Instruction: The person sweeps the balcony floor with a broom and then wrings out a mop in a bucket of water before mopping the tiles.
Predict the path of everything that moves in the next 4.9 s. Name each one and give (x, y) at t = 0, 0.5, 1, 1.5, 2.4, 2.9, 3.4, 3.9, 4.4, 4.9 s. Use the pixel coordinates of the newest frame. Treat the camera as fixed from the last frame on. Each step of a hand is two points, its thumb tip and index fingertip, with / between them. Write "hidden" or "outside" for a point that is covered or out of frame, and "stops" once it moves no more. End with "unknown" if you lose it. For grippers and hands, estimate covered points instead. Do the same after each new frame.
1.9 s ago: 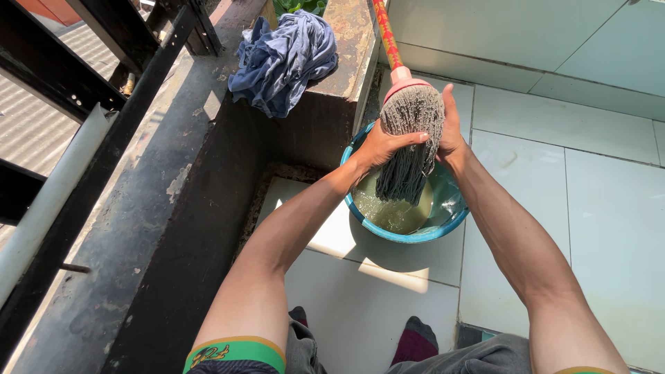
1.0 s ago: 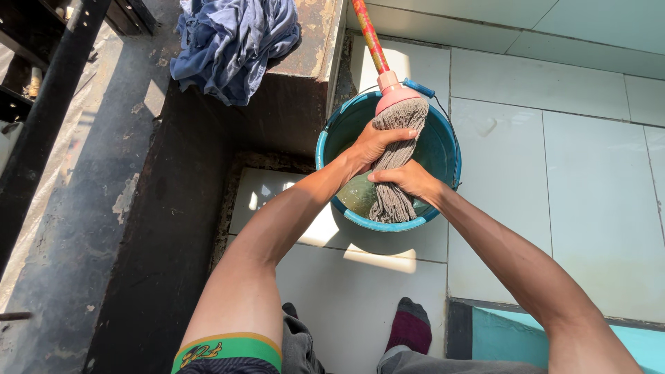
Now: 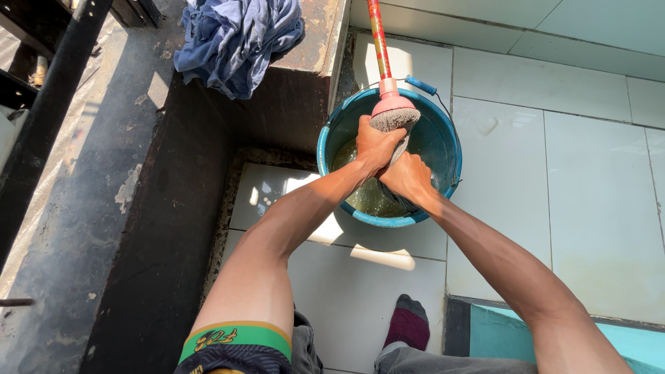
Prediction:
string mop with red handle and pink cap: (392, 103) (396, 85) (381, 56) (394, 60) (380, 60) (364, 50) (356, 37) (357, 26) (359, 21) (358, 20)
left hand: (404, 131)/(380, 119) (411, 133)/(382, 96) (398, 108)/(385, 73) (407, 105)/(376, 75) (403, 104)/(381, 78) (408, 135)/(407, 130) (409, 113)/(412, 108) (417, 103)/(411, 104) (401, 97)/(389, 102) (407, 88)/(407, 94)
right hand: (372, 171)/(388, 164) (380, 165)/(383, 147) (402, 110)/(371, 114) (381, 175)/(377, 161) (387, 163)/(405, 131) (392, 151)/(410, 122) (425, 107)/(392, 123) (408, 151)/(387, 144) (381, 144)/(396, 128) (404, 149)/(389, 139)

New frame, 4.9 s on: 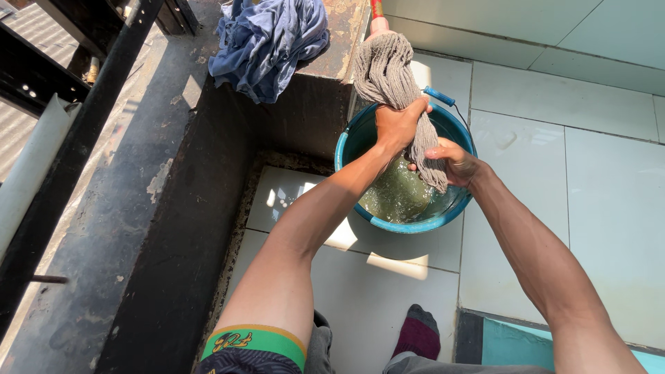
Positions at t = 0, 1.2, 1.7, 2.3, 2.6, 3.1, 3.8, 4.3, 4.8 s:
string mop with red handle and pink cap: (380, 33) (384, 35) (392, 65) (409, 93) (408, 90) (399, 66) (406, 61) (404, 65) (401, 66)
left hand: (425, 98)/(425, 104) (425, 104)/(408, 110) (372, 121)/(395, 130) (414, 123)/(430, 122) (426, 127)/(433, 117) (418, 106)/(436, 100) (431, 103)/(432, 106) (423, 103)/(423, 106) (420, 101)/(418, 111)
right hand: (420, 157)/(406, 147) (433, 113)/(406, 120) (401, 132)/(395, 111) (409, 159)/(403, 132) (398, 157)/(399, 135) (441, 113)/(423, 124) (412, 152)/(399, 148) (403, 154)/(404, 148) (396, 152)/(425, 131)

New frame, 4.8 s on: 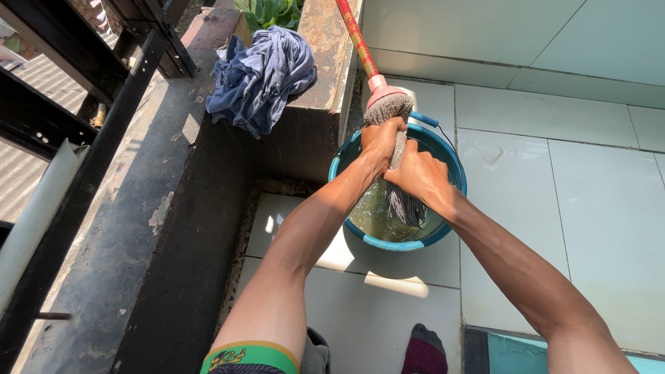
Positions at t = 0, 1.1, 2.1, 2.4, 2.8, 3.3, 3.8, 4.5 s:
string mop with red handle and pink cap: (382, 93) (385, 95) (377, 86) (367, 69) (366, 67) (377, 69) (373, 68) (380, 68)
left hand: (403, 124)/(402, 133) (402, 127)/(397, 135) (414, 144)/(420, 140) (411, 128)/(421, 127) (421, 124)/(428, 117) (409, 128)/(394, 132) (410, 132)/(411, 128) (414, 143)/(421, 133)
right hand: (383, 172)/(410, 152) (384, 171)/(407, 153) (400, 169)/(420, 114) (448, 115)/(413, 129) (444, 164)/(401, 169) (397, 180)/(415, 170) (398, 179)/(400, 168) (423, 162)/(395, 178)

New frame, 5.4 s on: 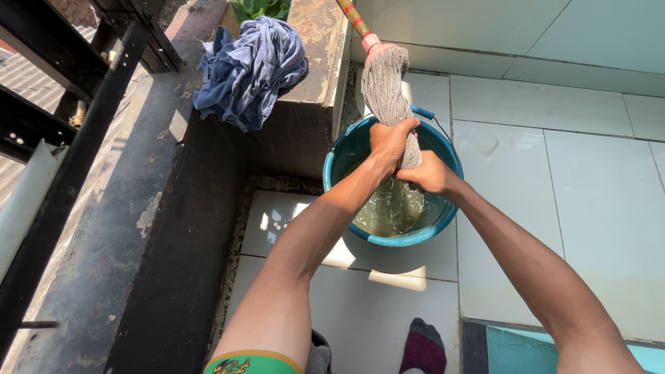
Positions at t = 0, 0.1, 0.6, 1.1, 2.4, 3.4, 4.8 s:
string mop with red handle and pink cap: (377, 50) (378, 51) (379, 50) (374, 53) (404, 127) hidden hidden
left hand: (416, 122)/(413, 127) (422, 122)/(421, 127) (415, 123)/(410, 133) (406, 127)/(403, 137) (397, 203)/(397, 180) outside unknown
right hand: (397, 176)/(399, 173) (399, 176)/(396, 174) (392, 180)/(397, 182) (386, 182)/(393, 169) (383, 79)/(386, 91) unknown

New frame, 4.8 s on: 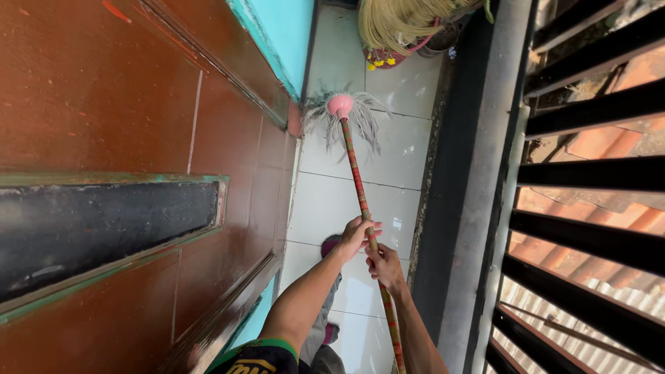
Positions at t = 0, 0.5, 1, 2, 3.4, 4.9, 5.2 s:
string mop with red handle and pink cap: (341, 106) (340, 105) (333, 77) (336, 71) (358, 94) (415, 164) (421, 128)
left hand: (371, 222)/(373, 219) (365, 209)/(366, 212) (369, 190)/(366, 190) (373, 222)/(374, 220) (360, 256)/(356, 248) (393, 297)/(390, 303) (402, 291)/(400, 292)
right hand: (367, 248)/(365, 252) (363, 258)/(373, 243) (395, 277)/(395, 264) (393, 261)/(392, 250) (367, 262)/(375, 246) outside/(394, 370) (413, 315)/(409, 304)

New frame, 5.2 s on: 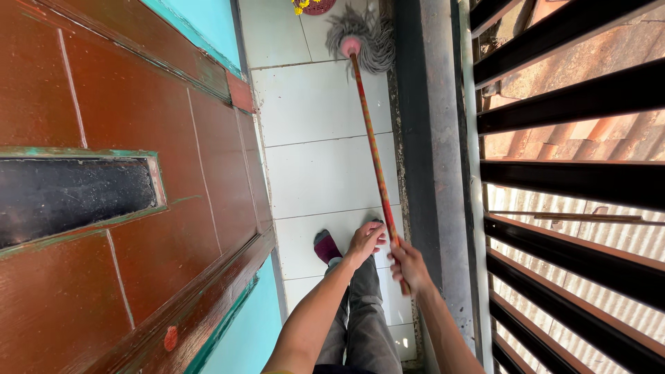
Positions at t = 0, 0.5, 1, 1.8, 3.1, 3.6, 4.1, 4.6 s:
string mop with red handle and pink cap: (350, 47) (375, 65) (376, 131) (348, 62) (261, 158) (274, 168) (293, 110) (338, 166)
left hand: (383, 226)/(383, 228) (387, 242)/(387, 242) (411, 297)/(408, 287) (384, 241)/(379, 236) (365, 279)/(368, 278) (353, 268)/(345, 259) (362, 270)/(360, 261) (389, 290)/(391, 281)
right hand: (395, 244)/(391, 235) (416, 277)/(416, 260) (416, 363)/(420, 347) (396, 249)/(401, 233) (392, 307)/(392, 285) (381, 342)/(382, 319) (370, 256)/(372, 241) outside

